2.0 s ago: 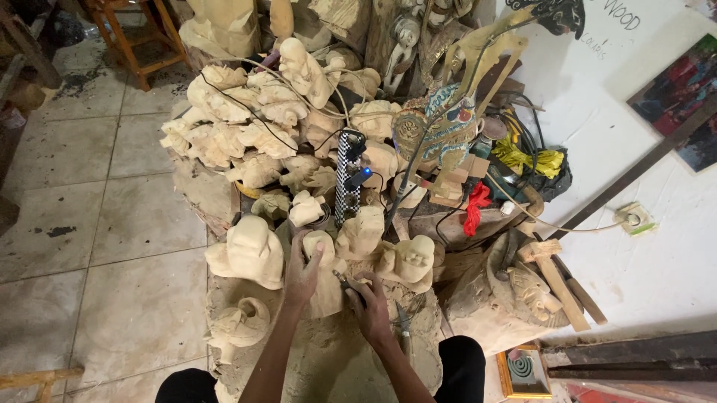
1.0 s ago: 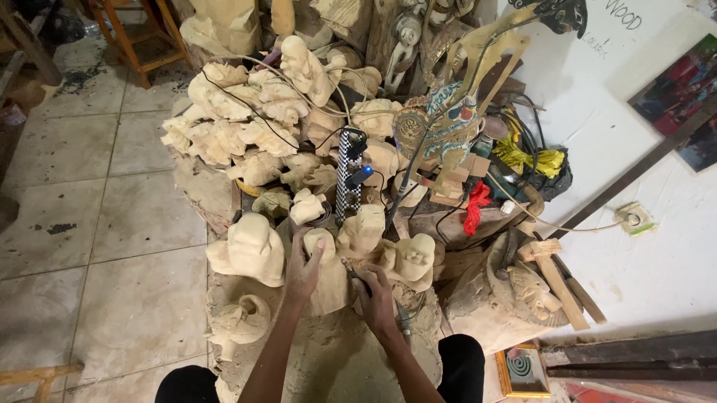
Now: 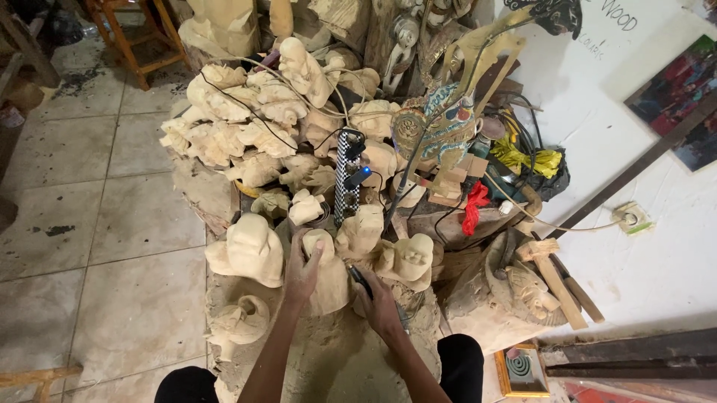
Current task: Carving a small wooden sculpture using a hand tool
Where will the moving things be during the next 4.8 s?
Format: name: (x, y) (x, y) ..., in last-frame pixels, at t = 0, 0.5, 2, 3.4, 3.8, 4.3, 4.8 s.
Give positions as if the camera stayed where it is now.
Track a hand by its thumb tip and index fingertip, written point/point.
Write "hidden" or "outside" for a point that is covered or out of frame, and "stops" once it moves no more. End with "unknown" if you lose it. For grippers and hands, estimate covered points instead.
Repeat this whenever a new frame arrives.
right hand: (356, 284)/(355, 266) (354, 286)/(353, 267) (362, 277)/(357, 263) (357, 278)/(351, 264) (353, 281)/(349, 271) (350, 288)/(344, 277) (366, 285)/(362, 269)

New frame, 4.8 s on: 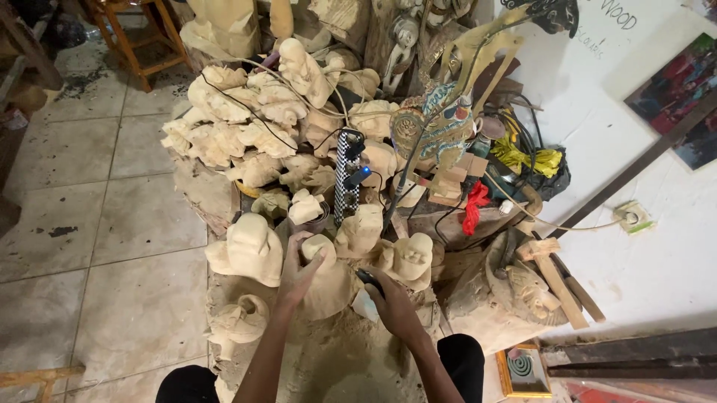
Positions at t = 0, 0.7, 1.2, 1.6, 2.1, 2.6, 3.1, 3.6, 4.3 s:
black rotary carving tool: (372, 282) (352, 285) (347, 287) (345, 290) (365, 272) (365, 261) (362, 254) (358, 262) (360, 278)
left hand: (322, 250)/(312, 234) (309, 245)/(307, 232) (310, 247)/(309, 233) (310, 248)/(309, 234) (307, 245)/(306, 231) (311, 247)/(309, 233) (307, 245)/(306, 232) stops
right hand: (365, 285)/(361, 268) (347, 285)/(345, 272) (344, 289)/(340, 274) (342, 293)/(339, 280) (358, 284)/(362, 267) (364, 278)/(371, 255) (369, 285)/(370, 246) (360, 288)/(365, 256) (354, 282)/(354, 260)

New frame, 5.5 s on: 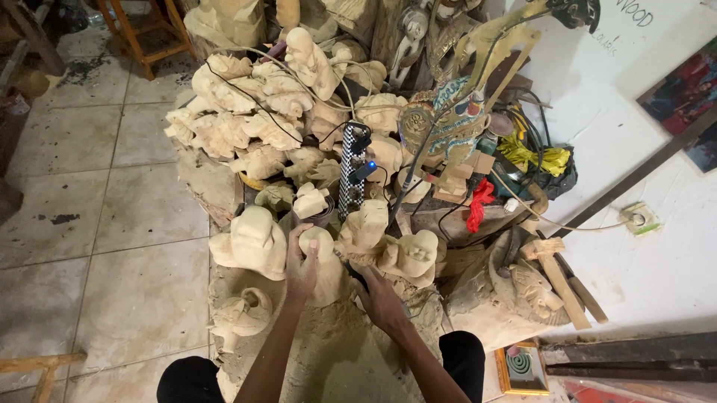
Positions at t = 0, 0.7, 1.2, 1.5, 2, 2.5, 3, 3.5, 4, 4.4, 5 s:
black rotary carving tool: (357, 276) (358, 279) (356, 280) (354, 283) (351, 287) (352, 286) (356, 279) (355, 281) (354, 284) (352, 287) (376, 269)
right hand: (353, 276)/(347, 267) (352, 282)/(347, 266) (351, 283)/(346, 267) (350, 286)/(346, 274) (347, 291)/(344, 281) (350, 290)/(345, 274) (351, 284)/(351, 279) (349, 283)/(348, 274) (349, 286)/(346, 271) (348, 288)/(344, 272) (367, 283)/(372, 264)

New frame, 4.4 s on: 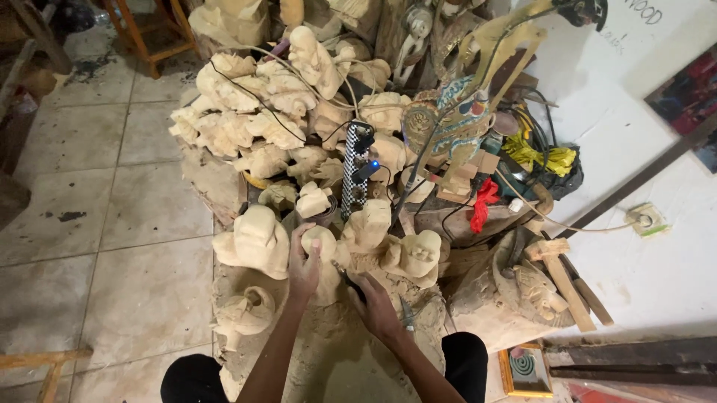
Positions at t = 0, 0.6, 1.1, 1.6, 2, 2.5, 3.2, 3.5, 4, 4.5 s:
small pale wooden figurine: (322, 264) (325, 266) (327, 265) (327, 265) (327, 266) (327, 265) (327, 265) (327, 266) (327, 276) (327, 288)
black rotary carving tool: (354, 288) (379, 270) (383, 264) (381, 262) (382, 264) (379, 266) (373, 270) (372, 277) (378, 276) (401, 272)
left hand: (314, 239)/(313, 226) (311, 239)/(310, 225) (308, 235)/(310, 220) (307, 238)/(309, 223) (311, 238)/(311, 225) (311, 238)/(311, 225) (311, 239)/(311, 225) (313, 241)/(311, 226) (307, 244)/(308, 234) (308, 264)/(306, 254)
right hand: (349, 289)/(345, 273) (369, 284)/(374, 265) (386, 288)/(384, 255) (377, 281)/(379, 251) (381, 291)/(389, 255) (377, 290)/(388, 258) (387, 289)/(380, 265) (376, 297)/(379, 276) (385, 291)/(385, 295) (355, 283)/(345, 274)

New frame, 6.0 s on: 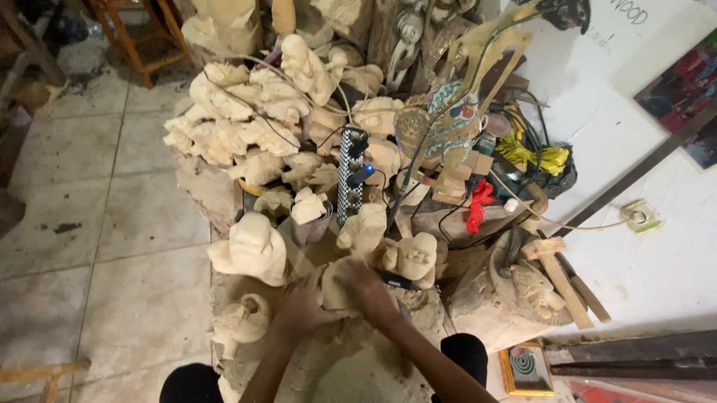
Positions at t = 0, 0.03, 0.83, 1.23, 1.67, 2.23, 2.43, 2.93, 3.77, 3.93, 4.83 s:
left hand: (351, 312)/(328, 266) (351, 309)/(328, 265) (362, 319)/(330, 271) (357, 311)/(327, 263) (358, 310)/(330, 268) (361, 314)/(328, 267) (361, 315)/(328, 266) (353, 315)/(339, 277) (359, 311)/(328, 264) stops
right hand: (340, 281)/(339, 288) (329, 283)/(334, 298) (363, 276)/(356, 271) (337, 294)/(344, 304) (354, 272)/(347, 283) (361, 270)/(350, 262) (348, 288)/(340, 285) (351, 283)/(335, 275) (352, 290)/(345, 274) (351, 277)/(348, 264) (354, 271)/(346, 277)

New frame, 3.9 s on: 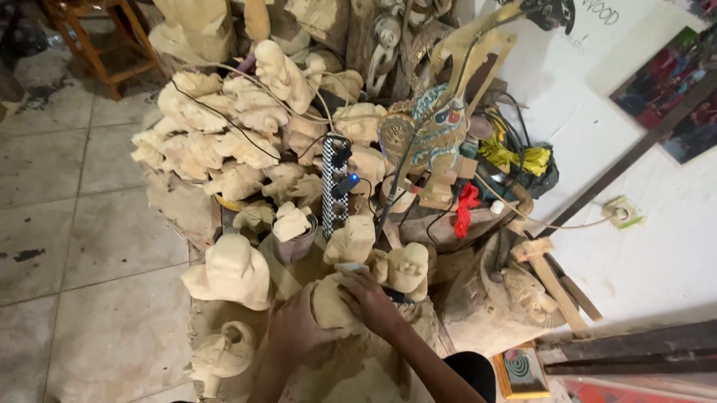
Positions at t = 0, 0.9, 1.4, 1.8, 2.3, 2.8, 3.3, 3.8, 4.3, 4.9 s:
small light blue sandpaper piece: (350, 270) (339, 286) (326, 292) (324, 295) hidden hidden hidden hidden hidden (347, 272)
left hand: (350, 330)/(314, 282) (353, 332)/(317, 284) (348, 333)/(315, 280) (340, 336)/(317, 282) (338, 337)/(316, 282) (336, 336)/(315, 283) (340, 333)/(317, 283) (341, 337)/(317, 283) (339, 338)/(317, 283) (341, 343)/(316, 280)
right hand: (339, 294)/(335, 280) (342, 288)/(334, 295) (326, 313)/(321, 299) (324, 318)/(317, 304) (345, 284)/(337, 288) (344, 292)/(340, 288) (343, 309)/(320, 303) (312, 320)/(320, 325) (346, 273)/(346, 292) (350, 283)/(342, 271)

